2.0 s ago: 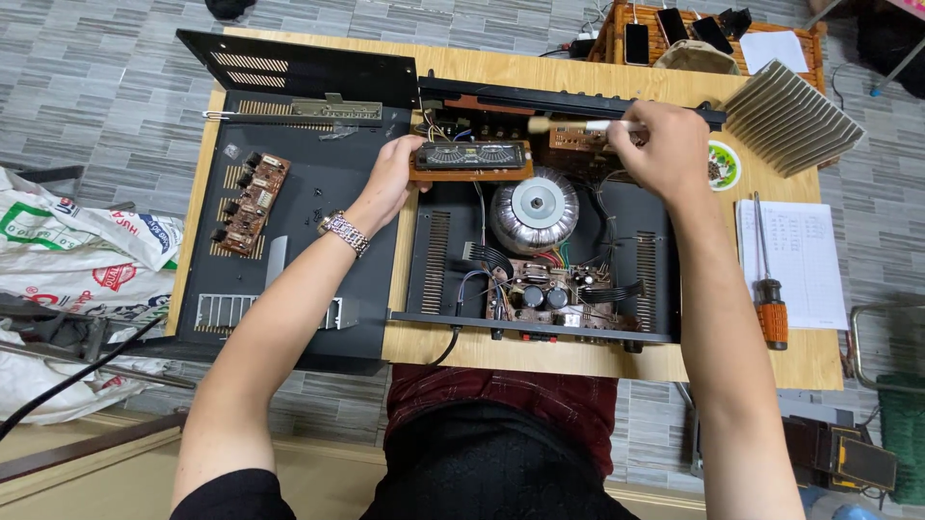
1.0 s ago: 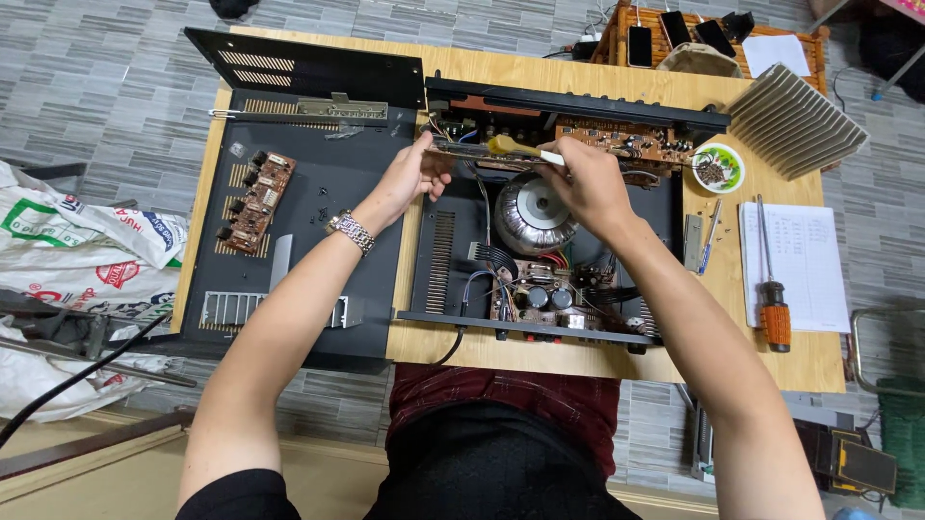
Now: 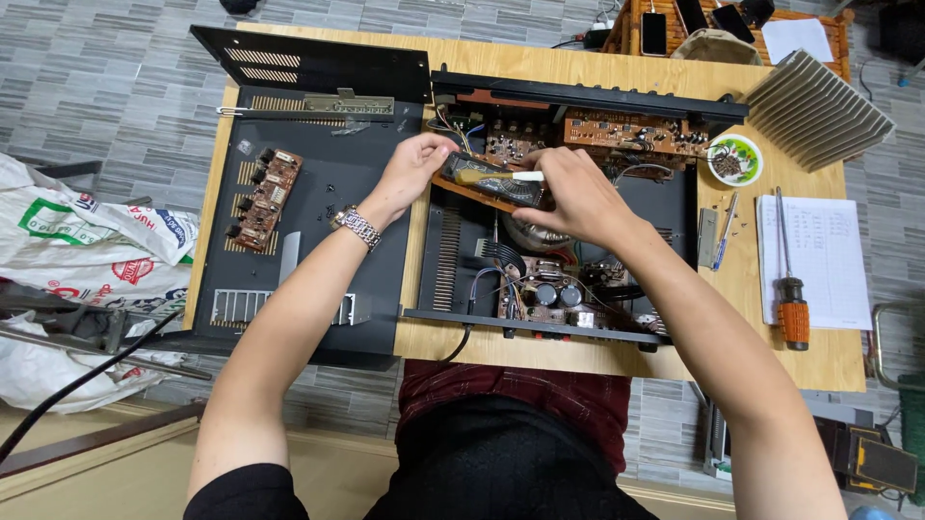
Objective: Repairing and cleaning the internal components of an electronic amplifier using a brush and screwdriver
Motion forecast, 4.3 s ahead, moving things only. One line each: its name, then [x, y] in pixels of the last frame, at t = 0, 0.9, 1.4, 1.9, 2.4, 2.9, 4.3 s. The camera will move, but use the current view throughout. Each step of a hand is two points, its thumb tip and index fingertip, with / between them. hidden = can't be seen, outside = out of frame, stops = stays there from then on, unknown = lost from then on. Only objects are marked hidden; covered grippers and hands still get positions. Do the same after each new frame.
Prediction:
orange display meter circuit board: [488, 183] [483, 176] [487, 176] [492, 173] [494, 172] [486, 171] [488, 165]
left hand: [447, 146]/[456, 141] [438, 137]/[438, 113] [456, 146]/[451, 117] [448, 147]/[445, 127] [446, 150]/[446, 150] [441, 146]/[445, 145] [443, 144]/[446, 141]
right hand: [511, 219]/[535, 184] [516, 199]/[530, 183] [521, 195]/[527, 176] [523, 198]/[528, 162] [521, 194]/[532, 172] [520, 188]/[529, 166] [520, 187]/[535, 176]

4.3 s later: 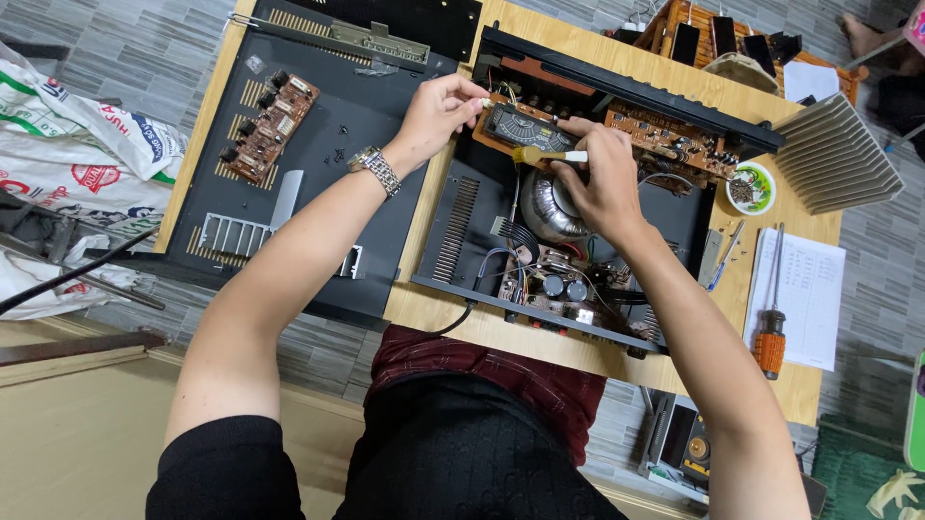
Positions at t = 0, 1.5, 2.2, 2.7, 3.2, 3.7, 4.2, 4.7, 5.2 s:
small yellow brush with white handle: [554, 156] [556, 164] [557, 157] [581, 121] [594, 125] [886, 112] [924, 307] outside [915, 293]
left hand: [483, 102]/[486, 100] [477, 98]/[481, 98] [482, 99]/[484, 97] [472, 127]/[495, 96] [473, 139]/[504, 102] [475, 138]/[503, 99] [477, 133]/[500, 98] [484, 131]/[502, 97] [485, 128]/[504, 94]
right hand: [554, 165]/[574, 156] [559, 163]/[578, 158] [558, 158]/[578, 156] [560, 155]/[586, 157] [565, 155]/[579, 128] [790, 148]/[794, 147] [768, 326]/[771, 332] [751, 314]/[768, 309] [769, 302]/[795, 302]

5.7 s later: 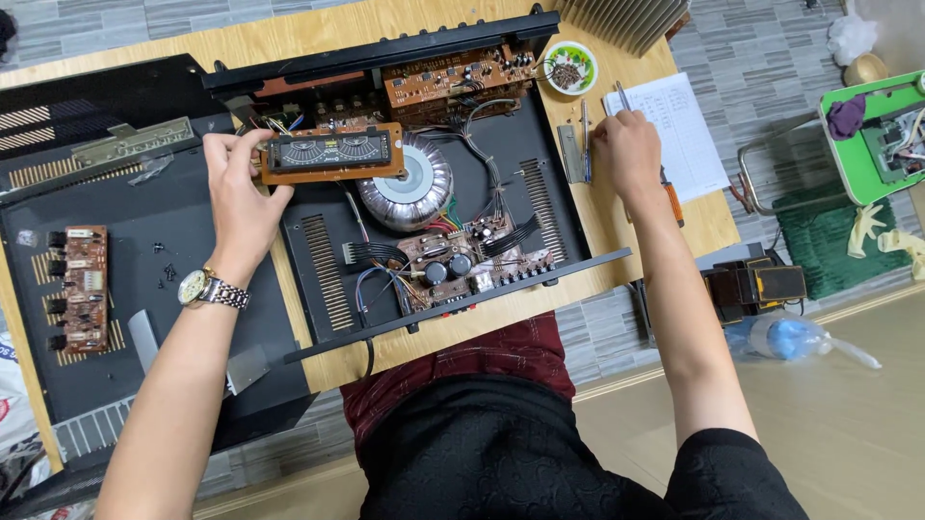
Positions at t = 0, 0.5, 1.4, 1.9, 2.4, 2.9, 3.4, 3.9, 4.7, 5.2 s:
orange display meter circuit board: [331, 153] [333, 150] [304, 154] [303, 151] [297, 148] [333, 152] stops
screwdriver with orange and black handle: [663, 182] [663, 182] [663, 182] [663, 182] [663, 182] [663, 182] [663, 182] [650, 173] [646, 179] [643, 183]
left hand: [282, 180]/[268, 134] [288, 183]/[274, 127] [317, 171]/[306, 152] [311, 168]/[307, 165] [314, 168]/[309, 172] [320, 179]/[311, 190] [339, 204]/[318, 209] [302, 236]/[314, 227] [315, 224]/[320, 226] [304, 232]/[317, 237]
right hand: [597, 141]/[603, 135] [586, 108]/[589, 107] [310, 168]/[309, 160] [312, 174]/[306, 167] [319, 168]/[302, 157] [395, 117]/[391, 114] [656, 184]/[683, 167] [642, 186]/[666, 173] unknown

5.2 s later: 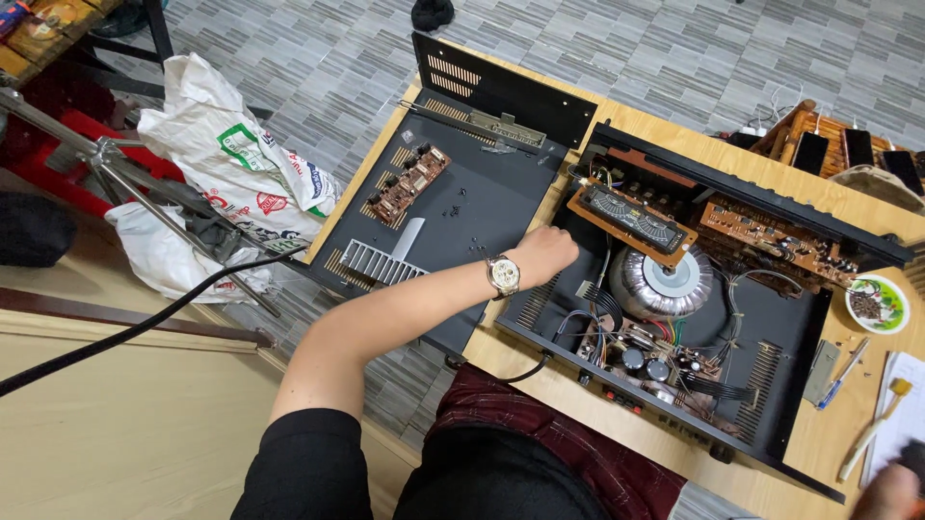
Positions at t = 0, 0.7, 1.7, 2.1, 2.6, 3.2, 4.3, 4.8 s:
screwdriver with orange and black handle: [908, 462] [722, 363] [709, 358] [712, 358] [697, 352] [689, 346] stops
left hand: [548, 253]/[553, 263] [545, 253]/[558, 261] [567, 220]/[572, 222] [564, 229]/[571, 224] [571, 218]/[568, 224] [591, 237]/[590, 243] [587, 248]/[587, 249] [593, 251]/[594, 250]
right hand: [877, 458]/[901, 445] [715, 376]/[734, 359] [695, 370]/[707, 354] [698, 371]/[708, 353] [684, 372]/[699, 345] [683, 365]/[697, 345] [682, 370]/[698, 343] [688, 370]/[703, 345]

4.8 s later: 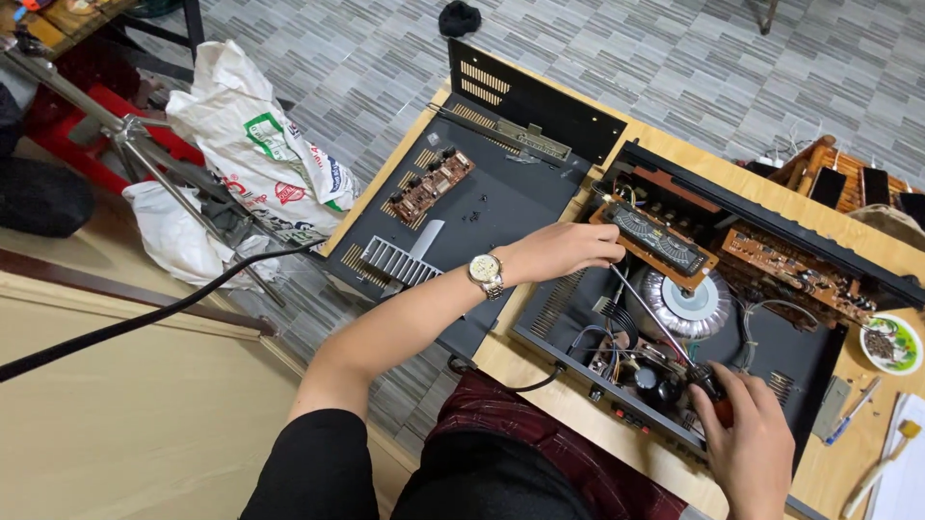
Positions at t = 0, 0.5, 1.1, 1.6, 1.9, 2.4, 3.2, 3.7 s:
orange display meter circuit board: [656, 241] [656, 241] [656, 241] [656, 241] [656, 243] [666, 247] [692, 212] [688, 215]
screwdriver with orange and black handle: [697, 371] [702, 374] [702, 372] [702, 372] [700, 370] [707, 370] [771, 374] [789, 377]
left hand: [610, 264]/[610, 263] [615, 270]/[621, 263] [527, 36]/[505, 26] [577, 244]/[599, 197] [568, 229]/[621, 204] [627, 228]/[643, 229] [642, 191]/[653, 192] [626, 189]/[647, 193]
right hand: [697, 391]/[714, 367] [701, 392]/[718, 367] [701, 390]/[718, 366] [703, 390]/[720, 365] [699, 389]/[718, 365] [704, 387]/[723, 362] [764, 387]/[781, 369] [784, 396]/[797, 379]

